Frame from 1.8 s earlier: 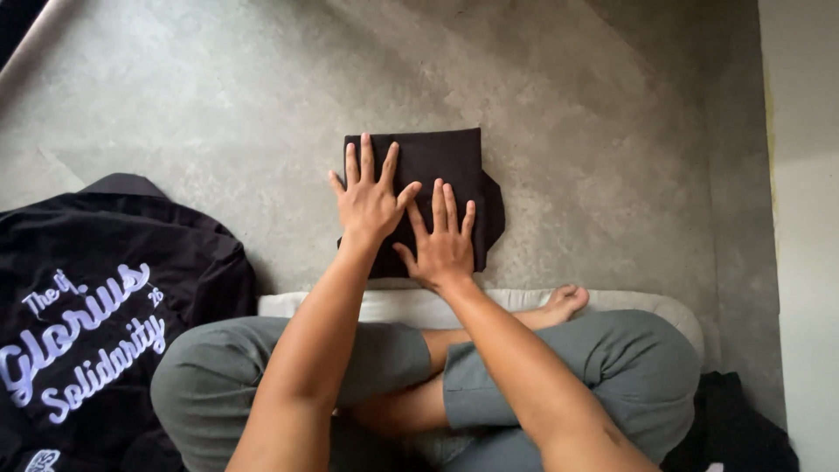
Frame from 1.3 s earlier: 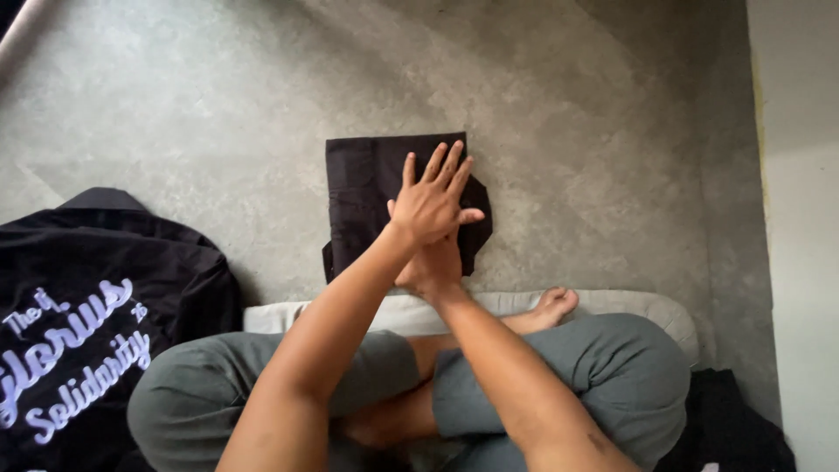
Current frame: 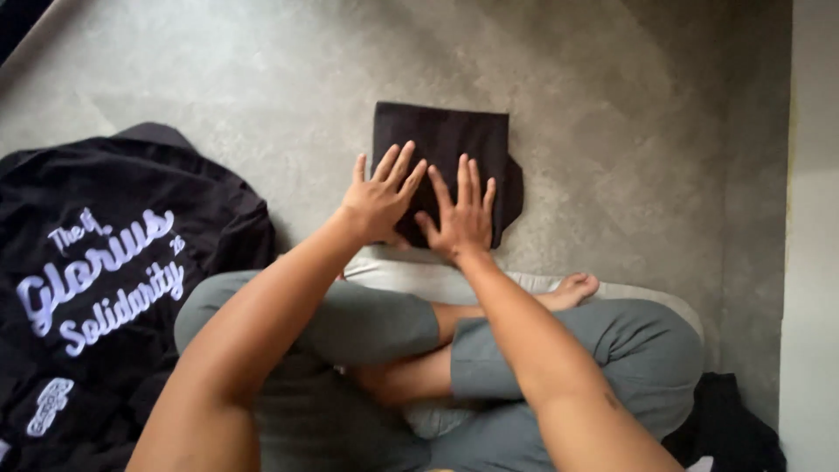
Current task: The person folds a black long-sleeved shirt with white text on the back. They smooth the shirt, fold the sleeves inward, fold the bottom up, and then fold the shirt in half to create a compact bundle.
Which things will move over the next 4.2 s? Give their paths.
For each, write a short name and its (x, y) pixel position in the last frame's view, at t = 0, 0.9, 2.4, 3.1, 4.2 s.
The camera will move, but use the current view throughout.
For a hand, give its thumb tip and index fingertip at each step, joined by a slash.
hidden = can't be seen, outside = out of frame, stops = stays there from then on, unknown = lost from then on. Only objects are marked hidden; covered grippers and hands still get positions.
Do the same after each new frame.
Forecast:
folded black collared shirt: (440, 174) (440, 174) (410, 162) (409, 157) (422, 201)
left hand: (400, 249)/(424, 165) (405, 242)/(413, 168) (442, 230)/(439, 200) (412, 177)/(406, 174) (382, 174)/(380, 175)
right hand: (417, 217)/(432, 170) (431, 239)/(444, 160) (451, 209)/(482, 192) (507, 204)/(525, 178) (479, 197)/(471, 185)

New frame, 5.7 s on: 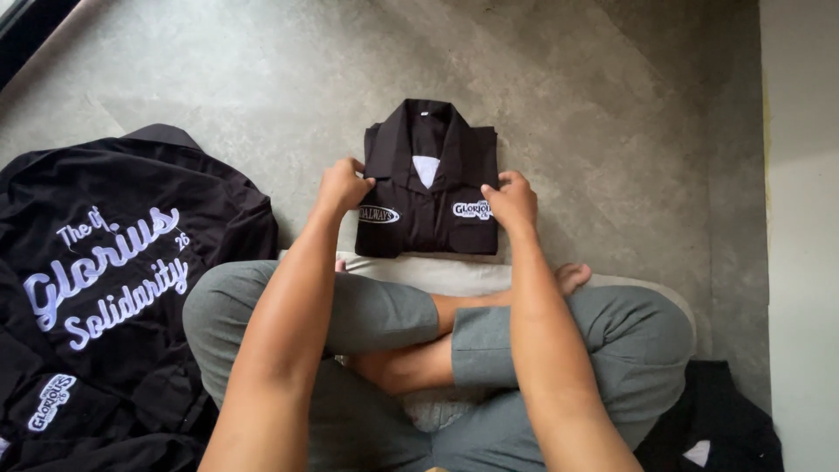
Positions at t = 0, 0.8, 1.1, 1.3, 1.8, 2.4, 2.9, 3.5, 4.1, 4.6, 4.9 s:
left hand: (374, 183)/(364, 171) (369, 127)/(367, 127) (373, 131)/(369, 127) (371, 130)/(368, 130) (368, 171)/(364, 170) (362, 170)/(359, 171) (369, 185)/(359, 175) (382, 201)/(352, 177) (413, 174)/(376, 142) (412, 149)/(389, 123) (367, 141)/(353, 129)
right hand: (482, 188)/(498, 179) (508, 155)/(511, 156) (506, 152)/(509, 154) (509, 155)/(511, 157) (497, 194)/(509, 189) (505, 184)/(509, 183) (496, 199)/(514, 182) (494, 195)/(524, 180) (457, 180)/(483, 152) (473, 152)/(494, 132) (518, 160)/(532, 147)

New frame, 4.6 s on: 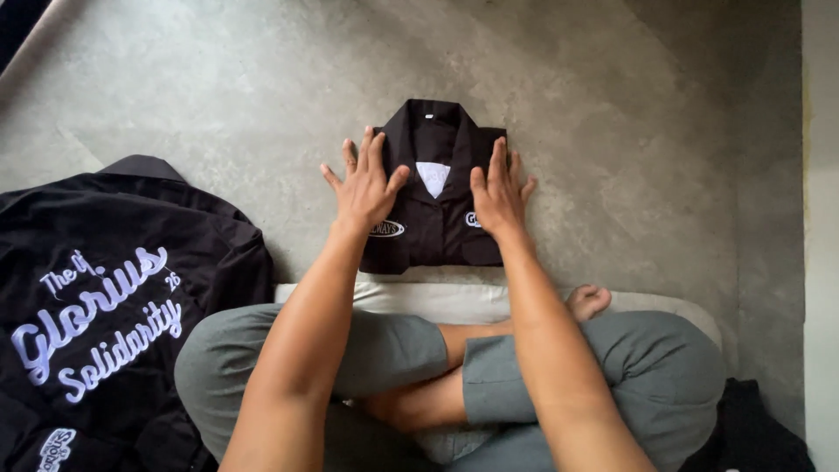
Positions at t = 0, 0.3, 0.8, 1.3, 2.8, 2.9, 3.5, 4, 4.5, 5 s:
folded black collared shirt: (433, 193) (433, 193) (428, 207) (427, 217) (490, 223) (524, 226) outside outside outside outside
left hand: (408, 167)/(381, 138) (358, 158)/(343, 145) (375, 184)/(361, 189) (380, 187)/(373, 189) (442, 194)/(432, 154) (471, 201)/(470, 160) outside/(837, 392) outside/(811, 423) (710, 451)/(749, 398) outside/(753, 432)
right hand: (475, 167)/(498, 142) (524, 169)/(540, 154) (489, 191)/(500, 191) (476, 199)/(489, 202) (555, 227)/(589, 196) (593, 242)/(616, 213) outside outside outside outside

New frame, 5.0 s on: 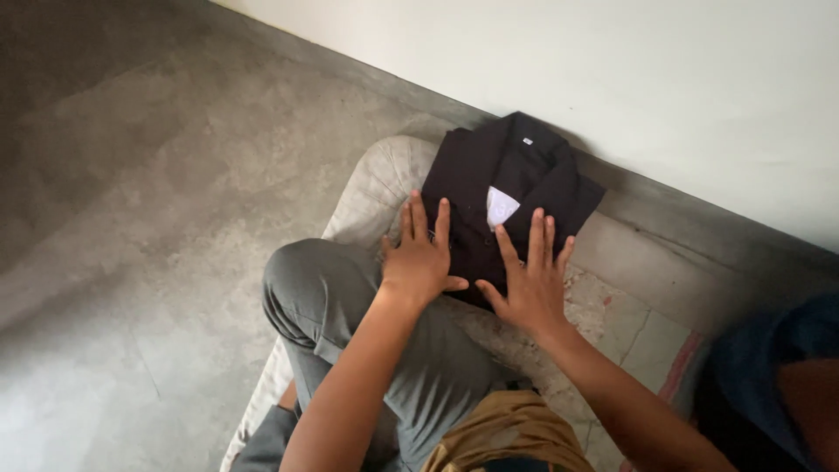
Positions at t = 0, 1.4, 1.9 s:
left hand: (463, 289)/(440, 201) (458, 277)/(460, 223) (461, 278)/(471, 217)
right hand: (475, 280)/(499, 226) (471, 276)/(475, 231) (468, 274)/(471, 231)

